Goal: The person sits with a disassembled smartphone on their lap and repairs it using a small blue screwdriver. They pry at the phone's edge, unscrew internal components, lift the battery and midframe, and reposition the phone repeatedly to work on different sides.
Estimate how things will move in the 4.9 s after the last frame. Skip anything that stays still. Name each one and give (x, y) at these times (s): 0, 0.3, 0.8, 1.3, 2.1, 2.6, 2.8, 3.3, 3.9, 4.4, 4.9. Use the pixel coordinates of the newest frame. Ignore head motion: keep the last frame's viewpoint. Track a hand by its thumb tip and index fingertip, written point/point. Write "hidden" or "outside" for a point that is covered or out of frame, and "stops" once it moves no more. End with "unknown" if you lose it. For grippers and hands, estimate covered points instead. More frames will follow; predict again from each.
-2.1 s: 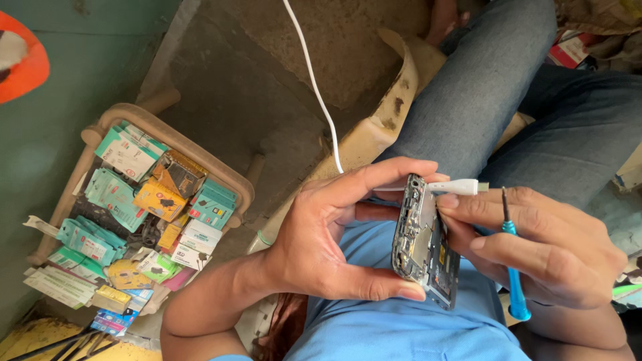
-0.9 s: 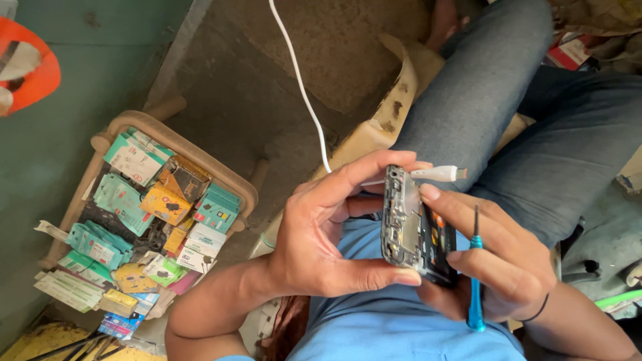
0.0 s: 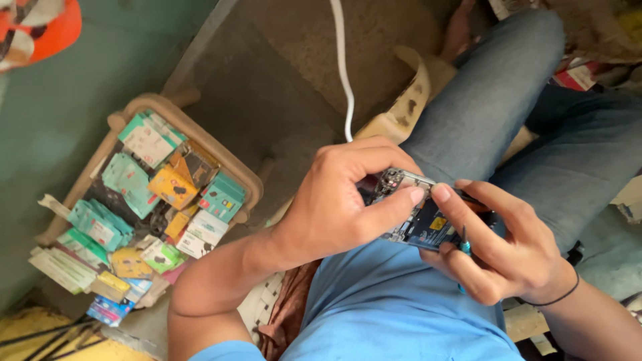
disassembled smartphone: (429, 216) (435, 213) (439, 213) (436, 213) (439, 228) (438, 236) (439, 241) (441, 246) (442, 253) stops
small blue screwdriver: (464, 256) (466, 257) (480, 261) (464, 260) (471, 297) (517, 297) (529, 273) (521, 257) (519, 266) stops
white charging cable: (346, 85) (353, 88) (359, 89) (358, 89) (353, 91) (351, 98) (348, 97) (343, 99) (346, 103) stops
left hand: (413, 194)/(414, 184) (429, 193)/(419, 181) (425, 190)/(414, 178) (419, 195)/(407, 187) (428, 232)/(416, 219) (424, 241)/(421, 225) (422, 243)/(420, 231) (413, 247)/(415, 235) (421, 247)/(425, 241) (423, 252)/(426, 243) (425, 251)/(426, 244)
right hand: (421, 224)/(456, 241) (426, 218)/(457, 234) (424, 224)/(481, 243) (419, 221)/(467, 253) (446, 252)/(470, 289) (453, 254)/(497, 273) (455, 258)/(513, 250) (445, 256)/(510, 234) (442, 261)/(507, 243) (446, 263)/(510, 248) (446, 266)/(514, 251)

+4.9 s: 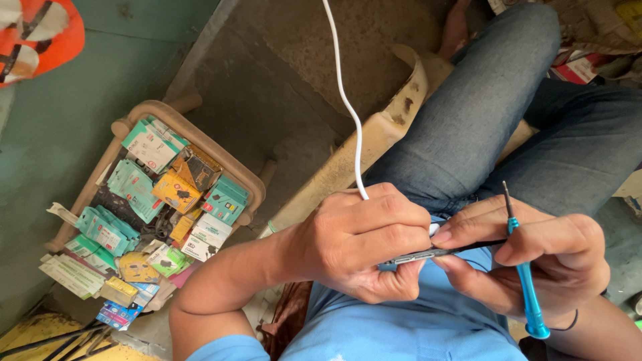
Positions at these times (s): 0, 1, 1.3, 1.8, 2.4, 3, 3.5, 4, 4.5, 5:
disassembled smartphone: (441, 252) (442, 228) (442, 230) (442, 233) (438, 227) (434, 227) (430, 226) (429, 232) stops
small blue screwdriver: (522, 263) (491, 303) (489, 305) (492, 310) (489, 307) (482, 301) (478, 296) (479, 292) (480, 292) (486, 291)
white charging cable: (346, 103) (325, 105) (328, 105) (331, 106) (321, 109) (318, 109) (318, 108) (343, 100) (347, 100) (350, 100)
left hand: (425, 248)/(426, 240) (422, 242)/(421, 231) (420, 244)/(420, 232) (425, 249)/(422, 235) (421, 246)/(419, 236) (417, 244)/(414, 236) (414, 241)/(412, 232) (415, 241)/(407, 226) stops
right hand: (447, 262)/(515, 245) (437, 263)/(475, 283) (433, 267)/(472, 284) (447, 274)/(480, 289) (431, 266)/(479, 291) (429, 259)/(476, 288) (420, 252)/(470, 276) (426, 252)/(475, 267) (427, 260)/(476, 271) (452, 276)/(471, 278)

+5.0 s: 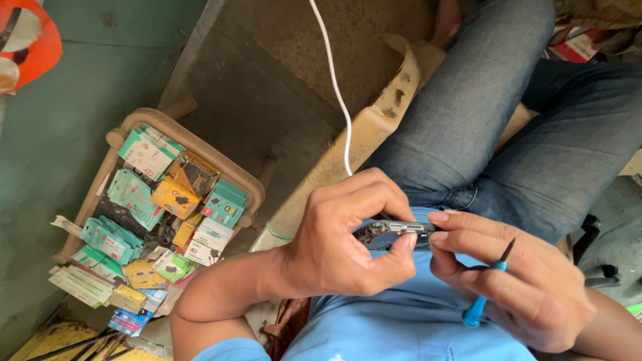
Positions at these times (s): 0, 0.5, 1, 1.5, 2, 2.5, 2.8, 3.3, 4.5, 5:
disassembled smartphone: (427, 231) (425, 227) (427, 240) (435, 239) (431, 231) (429, 230) (430, 227) (440, 230) stops
small blue screwdriver: (488, 283) (484, 275) (521, 254) (537, 242) (531, 263) (542, 278) (556, 322) (540, 288) (534, 291) (531, 284)
white charging cable: (338, 96) (342, 94) (356, 99) (361, 97) (345, 103) (343, 101) (338, 103) (337, 107) stops
left hand: (412, 238)/(401, 225) (407, 230)/(400, 218) (412, 221)/(407, 219) (418, 218)/(412, 213) (416, 237)/(409, 225) (417, 236)/(410, 225) (422, 237)/(413, 223) (425, 240)/(416, 229) stops
right hand: (453, 269)/(472, 270) (442, 259)/(468, 263) (456, 242)/(517, 223) (471, 231)/(528, 208) (461, 265)/(514, 254) (476, 267)/(511, 249) (518, 322)/(492, 269) (487, 273)/(496, 252) (476, 275)/(487, 249) (473, 271)/(488, 245)

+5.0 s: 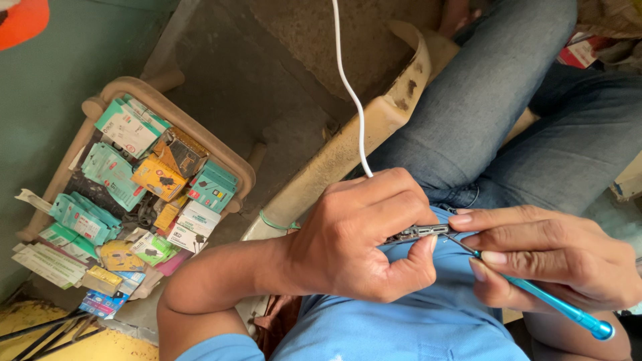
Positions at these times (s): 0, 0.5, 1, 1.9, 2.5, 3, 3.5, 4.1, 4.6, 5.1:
disassembled smartphone: (443, 231) (443, 234) (446, 237) (444, 242) stops
small blue screwdriver: (532, 289) (546, 271) (549, 260) (549, 279) (548, 258) (547, 262) (547, 269) (545, 268) (541, 290) (542, 290)
white charging cable: (353, 95) (359, 95) (364, 94) (363, 96) (360, 98) (362, 96) stops
right hand: (473, 272)/(492, 248) (487, 256)/(502, 243) (487, 242)/(499, 236) (489, 264)/(504, 252) (489, 252)/(498, 240) (487, 250)/(501, 241) (488, 255)/(504, 248) (491, 251)/(505, 243) (478, 264)/(499, 252) (478, 268)/(500, 254)

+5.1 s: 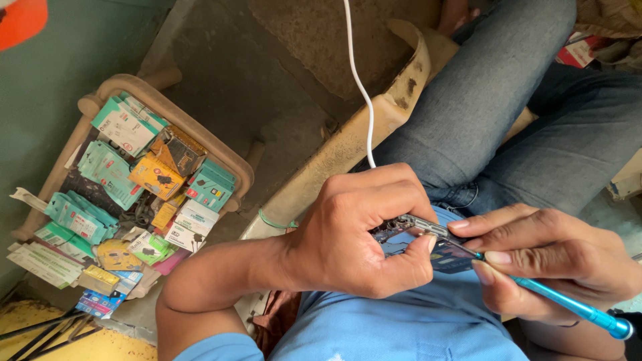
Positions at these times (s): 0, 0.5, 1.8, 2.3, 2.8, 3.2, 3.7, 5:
disassembled smartphone: (442, 243) (444, 242) (444, 243) (444, 247) (443, 245) (442, 237) (442, 237) (447, 224)
small blue screwdriver: (542, 289) (550, 272) (550, 260) (551, 273) (564, 237) (537, 265) (547, 259) (538, 273)
left hand: (430, 243)/(419, 231) (430, 242)/(420, 232) (427, 237)/(418, 228) (429, 247)/(422, 237) (427, 227)/(419, 218) (430, 217)/(421, 208) (430, 216)/(423, 207) (436, 233)/(424, 223)
right hand: (478, 267)/(500, 253) (483, 254)/(499, 248) (487, 246)/(503, 240) (482, 261)/(509, 257) (540, 246)/(516, 220) (450, 228)/(485, 223) (462, 231)/(499, 220) (459, 243)/(500, 236)

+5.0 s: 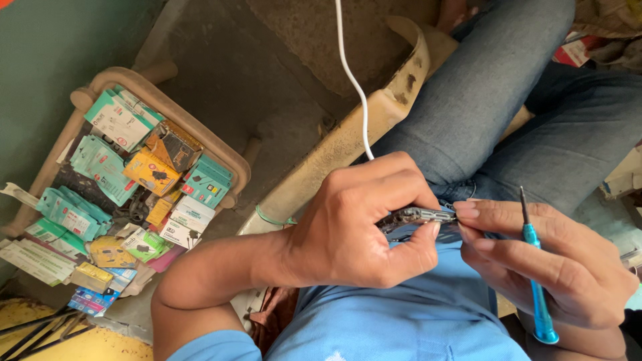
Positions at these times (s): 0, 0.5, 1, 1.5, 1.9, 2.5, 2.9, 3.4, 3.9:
disassembled smartphone: (445, 221) (449, 229) (449, 231) (446, 226) (445, 227) (439, 231) (436, 232) stops
small blue screwdriver: (535, 269) (528, 288) (492, 291) (479, 284) (476, 284) (456, 287) (452, 287) (450, 290) (536, 267)
left hand: (434, 229)/(422, 219) (436, 237)/(433, 222) (438, 239)/(434, 226) (438, 238)/(423, 223) (435, 236)/(423, 224) (430, 239)/(417, 226) (429, 240)/(418, 223) (428, 240)/(413, 228) (424, 240)/(417, 225)
right hand: (457, 240)/(498, 232) (455, 255)/(487, 255) (448, 252)/(462, 266) (455, 246)/(453, 254) (454, 246)/(451, 255) (447, 245)/(447, 253) (444, 249)/(444, 258) (441, 252)/(444, 263) (454, 257)/(495, 246)

